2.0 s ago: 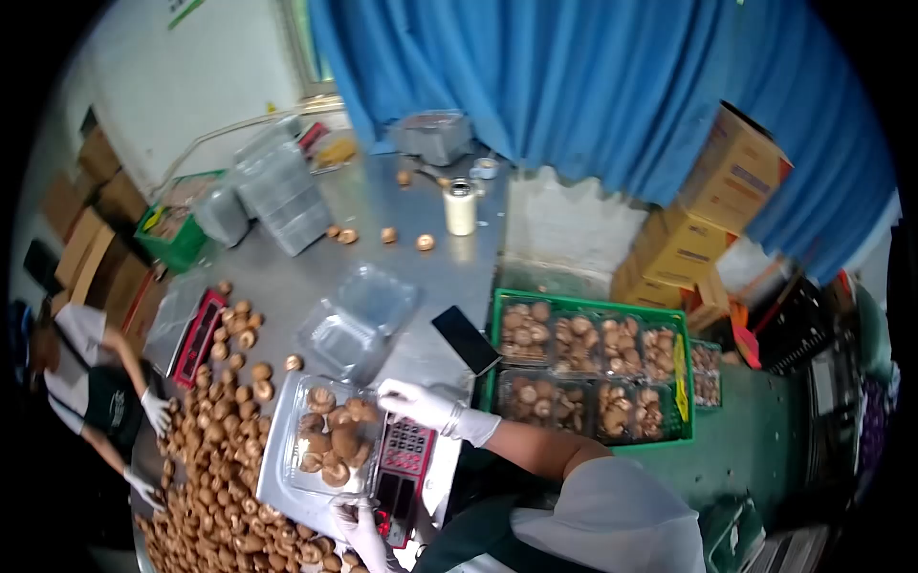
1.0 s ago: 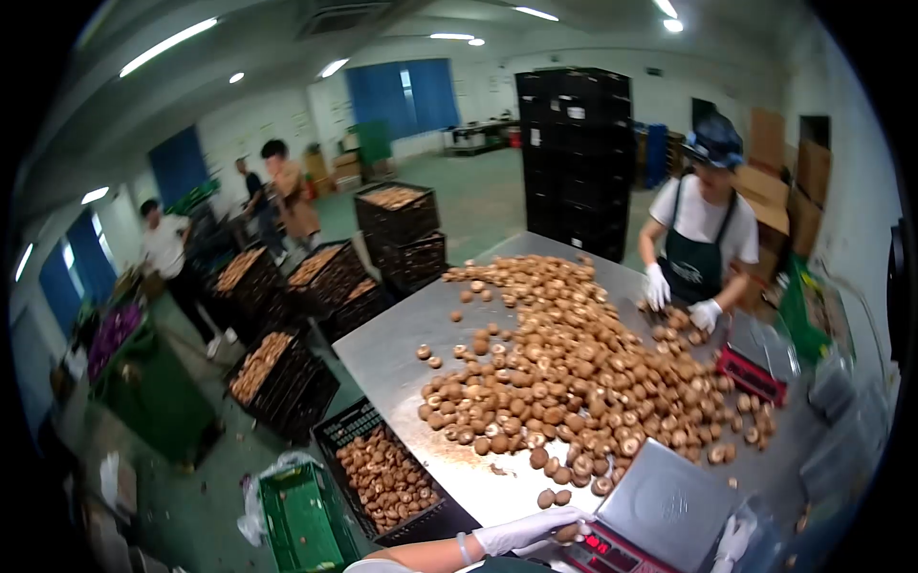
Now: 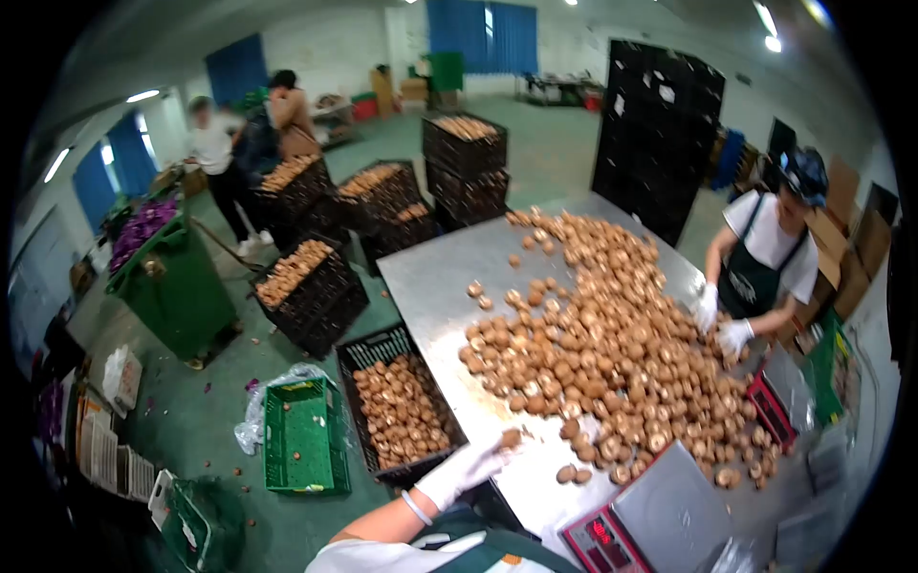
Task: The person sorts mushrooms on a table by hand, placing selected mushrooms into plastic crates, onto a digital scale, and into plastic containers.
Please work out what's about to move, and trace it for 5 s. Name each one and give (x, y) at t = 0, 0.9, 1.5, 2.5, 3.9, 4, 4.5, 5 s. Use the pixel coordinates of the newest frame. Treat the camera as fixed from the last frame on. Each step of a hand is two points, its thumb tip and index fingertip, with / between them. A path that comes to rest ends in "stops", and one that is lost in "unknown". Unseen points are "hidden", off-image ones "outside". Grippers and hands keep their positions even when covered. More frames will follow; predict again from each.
open clear plastic clamshell container: hidden (680, 529) (682, 510) stops
round brown mushroom: hidden (485, 423) (446, 377) (468, 381) (657, 468) (708, 501) (670, 502) (670, 502)
small brown mushroom: hidden hidden (512, 387) (452, 388) (657, 481) (659, 481) (668, 480) (668, 480)

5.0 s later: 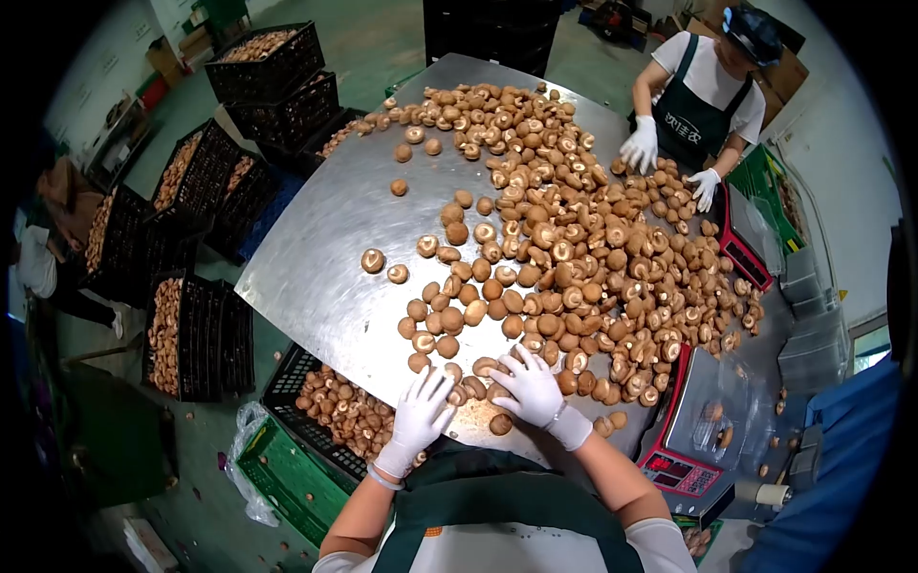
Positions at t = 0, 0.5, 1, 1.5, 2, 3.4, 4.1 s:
left hand: (452, 409)/(451, 378) (435, 382)/(407, 349) (433, 390)/(401, 355) (404, 386)/(394, 364) (406, 373)/(404, 358) (435, 386)/(440, 371) (372, 408)/(360, 395)
right hand: (494, 399)/(490, 368) (446, 373)/(435, 335) (496, 344)/(496, 319) (463, 360)/(457, 347) (454, 370)/(441, 354) (450, 380)/(438, 371) (526, 374)/(500, 350)

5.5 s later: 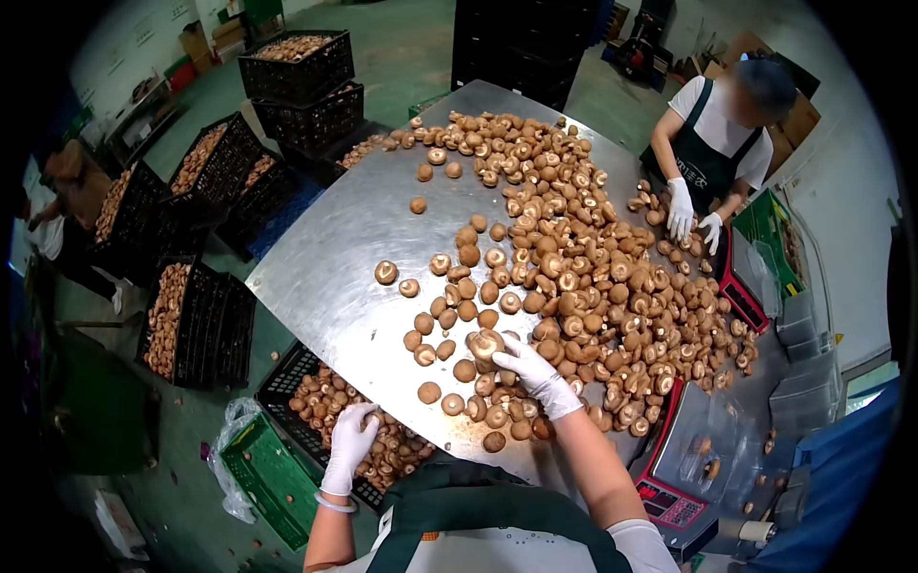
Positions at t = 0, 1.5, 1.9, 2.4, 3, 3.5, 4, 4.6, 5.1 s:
small handful of brown mushrooms: (485, 348) (719, 426) (718, 441) (715, 459) stops
left hand: (377, 420)/(376, 408) (399, 395)/(408, 390) (395, 399)/(396, 389) (461, 418)/(462, 391) (453, 433)/(447, 401) (475, 461)/(483, 434) (459, 431)/(457, 407) (461, 427)/(457, 402) (432, 407)/(430, 396)
right hand: (491, 356)/(482, 336) (709, 418)/(719, 412) (711, 437)/(724, 428) (484, 427)/(495, 384) (550, 365)/(562, 333) (534, 378)/(536, 352) (517, 380)/(525, 356) (512, 379)/(521, 361) (616, 357)/(596, 348)

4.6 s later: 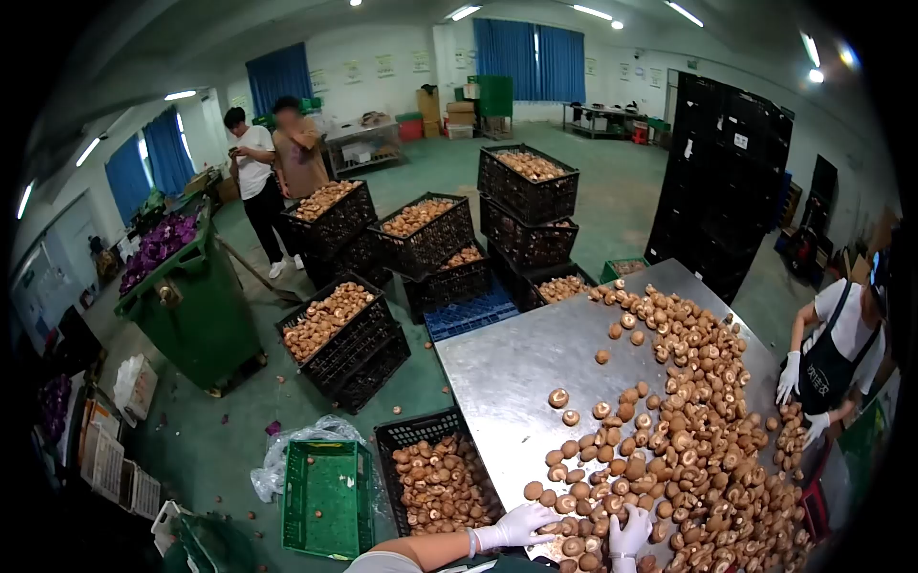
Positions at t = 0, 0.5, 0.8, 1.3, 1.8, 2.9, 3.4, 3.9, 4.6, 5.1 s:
handful of brown mushrooms: hidden hidden hidden (576, 517) (558, 508) (568, 518) (552, 507) (539, 500) (531, 486) (571, 494)
left hand: (553, 536)/(562, 517) (544, 510)/(547, 502) (564, 515)/(580, 490) (568, 504)/(582, 513) (556, 496)/(570, 501) (574, 493)/(587, 508) (545, 486)/(564, 503) (537, 477)/(559, 492) (522, 460)/(547, 469) (576, 479)/(582, 467)
right hand: (611, 518)/(626, 507) (700, 523)/(688, 512) (625, 514)/(619, 510) (570, 526)/(587, 501) (615, 469)/(634, 454) (587, 512)/(592, 494) (584, 516)/(586, 510) (635, 488)/(637, 484) (636, 507)/(648, 490) (598, 509)/(591, 496)

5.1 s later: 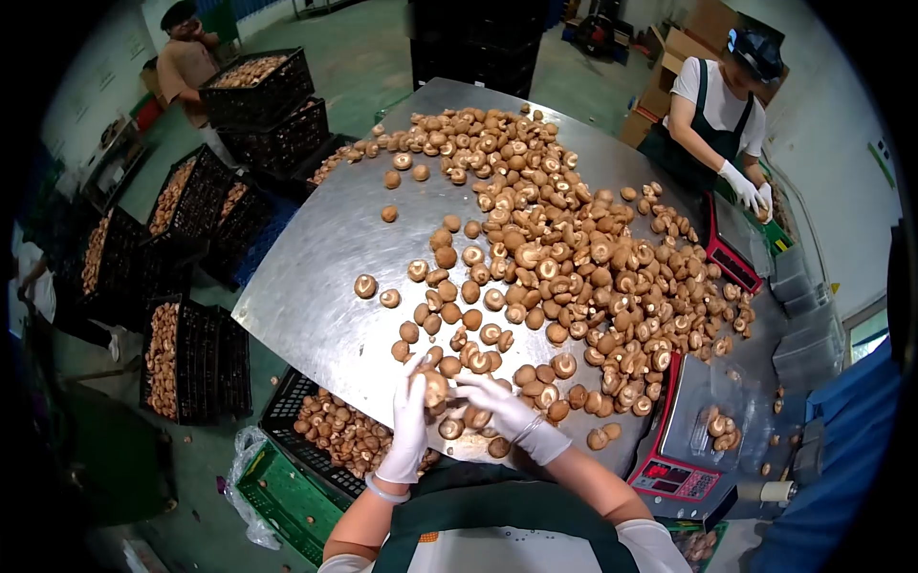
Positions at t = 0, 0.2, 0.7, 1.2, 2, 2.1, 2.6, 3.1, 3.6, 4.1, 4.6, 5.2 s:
handful of brown mushrooms: (435, 393) (467, 404) (551, 417) (720, 430) (723, 433) (723, 433) (723, 433) (723, 433) (723, 433) (723, 433) (723, 433) hidden
brown mushroom: hidden hidden hidden hidden (452, 426) (451, 433) (430, 419) (417, 418) (429, 412) hidden hidden hidden
brown mushroom: hidden hidden hidden hidden (545, 432) (539, 434) (491, 414) (501, 428) (500, 431) (501, 434) hidden hidden
left hand: (424, 379)/(425, 358) (465, 402)/(457, 371) (546, 430)/(541, 383) (502, 383)/(500, 364) (458, 438)/(451, 416) (458, 444)/(452, 422) (436, 430)/(430, 410) (423, 444)/(406, 414) (434, 427)/(430, 408) (450, 407)/(452, 389) (395, 333)/(382, 313) (391, 300)/(374, 284)
right hand: (475, 391)/(460, 376) (463, 404)/(457, 378) (561, 427)/(557, 385) (716, 446)/(739, 418) (550, 455)/(557, 423) (529, 461)/(537, 419) (473, 429)/(485, 380) (487, 439)/(492, 406) (483, 443)/(490, 408) (491, 446)/(493, 411) (646, 303)/(663, 286) (617, 287)/(626, 274)

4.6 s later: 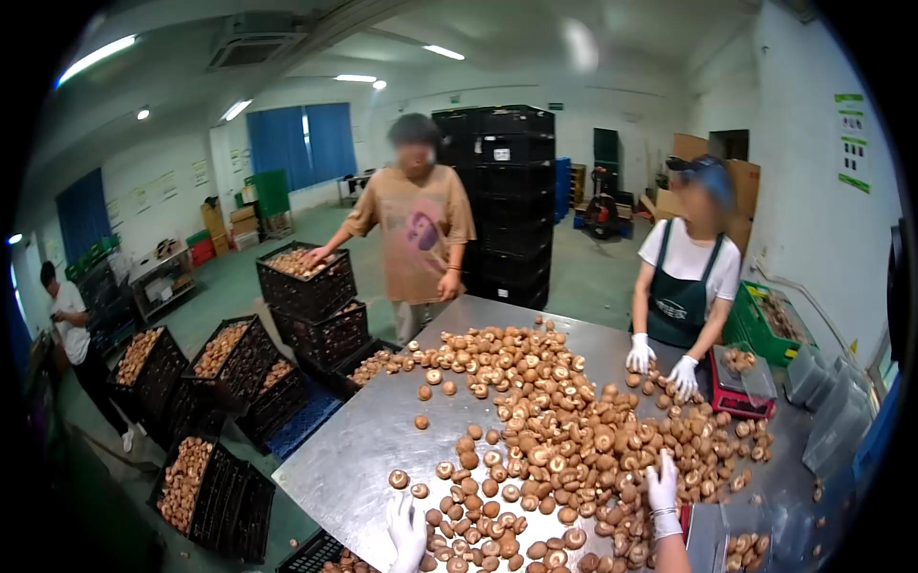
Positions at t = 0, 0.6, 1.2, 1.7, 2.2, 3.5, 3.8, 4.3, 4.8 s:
left hand: (422, 514)/(412, 498) (420, 490)/(406, 476) stops
right hand: (647, 472)/(662, 453) (614, 466)/(624, 453) (593, 471)/(603, 458) (593, 473)/(603, 459) (562, 487)/(569, 472) (532, 497)/(544, 475) stops

